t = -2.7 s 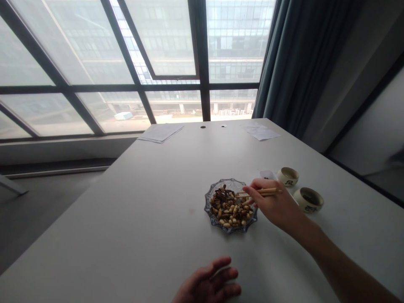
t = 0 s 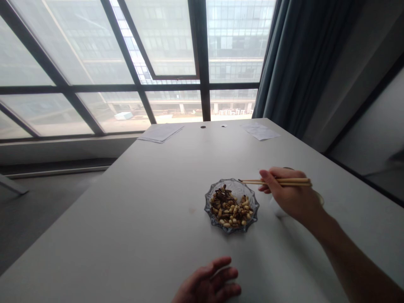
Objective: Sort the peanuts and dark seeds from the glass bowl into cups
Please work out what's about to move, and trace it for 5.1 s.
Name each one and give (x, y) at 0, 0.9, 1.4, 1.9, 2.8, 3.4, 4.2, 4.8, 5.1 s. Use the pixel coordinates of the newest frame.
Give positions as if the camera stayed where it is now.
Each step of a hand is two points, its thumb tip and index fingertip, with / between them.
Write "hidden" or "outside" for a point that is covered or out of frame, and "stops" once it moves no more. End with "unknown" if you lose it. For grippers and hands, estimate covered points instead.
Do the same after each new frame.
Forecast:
pair of wooden chopsticks: (276, 182) (273, 183) (256, 191) (295, 175) (264, 190) (302, 174) (268, 188) (315, 178) (342, 174)
right hand: (260, 172)/(263, 185) (257, 176)/(261, 189) (243, 182)/(247, 197) (276, 166)/(281, 179) (251, 181)/(258, 197) (278, 167)/(280, 177) (250, 184)/(257, 196) (288, 167)/(288, 177) (311, 162)/(310, 172)

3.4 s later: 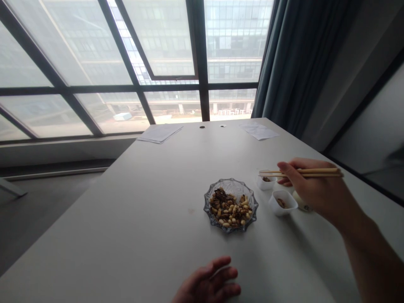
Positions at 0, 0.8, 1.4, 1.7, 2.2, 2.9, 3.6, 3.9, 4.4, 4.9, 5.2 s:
pair of wooden chopsticks: (300, 173) (268, 187) (314, 177) (340, 172) (279, 186) (265, 188) (263, 189) (313, 170) (315, 165) (263, 187) (259, 188)
right hand: (277, 166)/(279, 176) (249, 184)/(256, 196) (287, 166)/(287, 176) (310, 161)/(309, 170) (259, 179)/(263, 191) (249, 182)/(253, 193) (250, 179)/(251, 193) (289, 155)/(287, 167) (293, 154)/(291, 165) (249, 181)/(249, 191) (248, 180)/(247, 191)

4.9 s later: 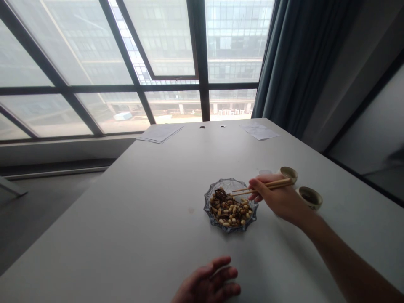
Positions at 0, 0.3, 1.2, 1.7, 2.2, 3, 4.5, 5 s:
pair of wooden chopsticks: (263, 187) (259, 188) (308, 180) (270, 190) (342, 179) (267, 194) (273, 198) (343, 193)
right hand: (249, 181)/(249, 191) (248, 180)/(247, 191) (280, 170)/(279, 180) (254, 181)/(254, 192) (312, 167)/(311, 182) (251, 185)/(255, 200) (254, 190)/(256, 205) (316, 177)/(313, 186)

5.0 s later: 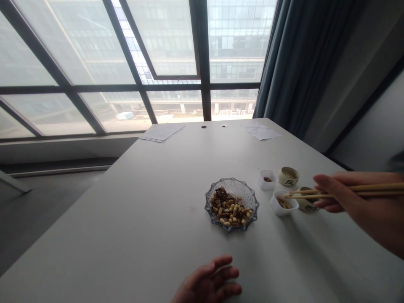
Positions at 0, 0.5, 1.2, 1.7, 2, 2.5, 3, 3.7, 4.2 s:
pair of wooden chopsticks: (344, 193) (276, 188) (313, 173) (337, 159) (294, 177) (261, 191) (322, 174) (289, 184) (261, 189)
right hand: (317, 177)/(314, 186) (257, 182)/(260, 195) (288, 162)/(286, 171) (314, 148)/(313, 158) (274, 169)/(273, 177) (247, 185)/(249, 198) (294, 164)/(293, 173) (268, 176)/(267, 185) (248, 178)/(247, 191)

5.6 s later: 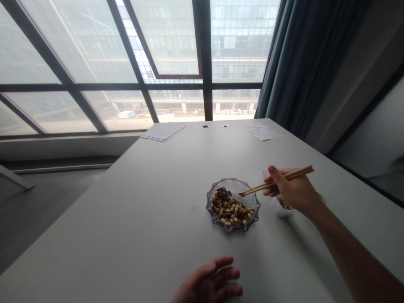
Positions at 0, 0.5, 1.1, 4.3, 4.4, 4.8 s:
pair of wooden chopsticks: (277, 181) (273, 184) (293, 179) (269, 185) (283, 180) (315, 167)
right hand: (266, 168)/(266, 181) (261, 172)/(262, 183) (275, 167)/(274, 178) (258, 174)/(258, 188) (271, 167)/(268, 180) (301, 152)/(299, 165)

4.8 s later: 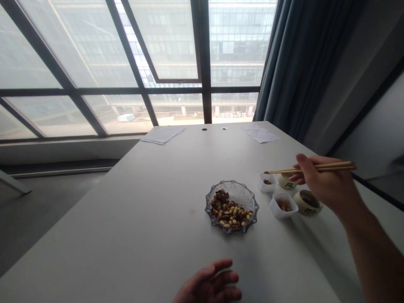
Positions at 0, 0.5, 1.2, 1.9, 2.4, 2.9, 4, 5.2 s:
pair of wooden chopsticks: (311, 169) (259, 190) (258, 190) (255, 194) (331, 164) (320, 165) (268, 187) (253, 194)
right hand: (297, 155)/(295, 167) (248, 183)/(245, 192) (248, 184)/(245, 192) (244, 186)/(243, 198) (309, 152)/(307, 162) (301, 153)/(300, 163) (256, 178)/(254, 188) (244, 187)/(241, 197)

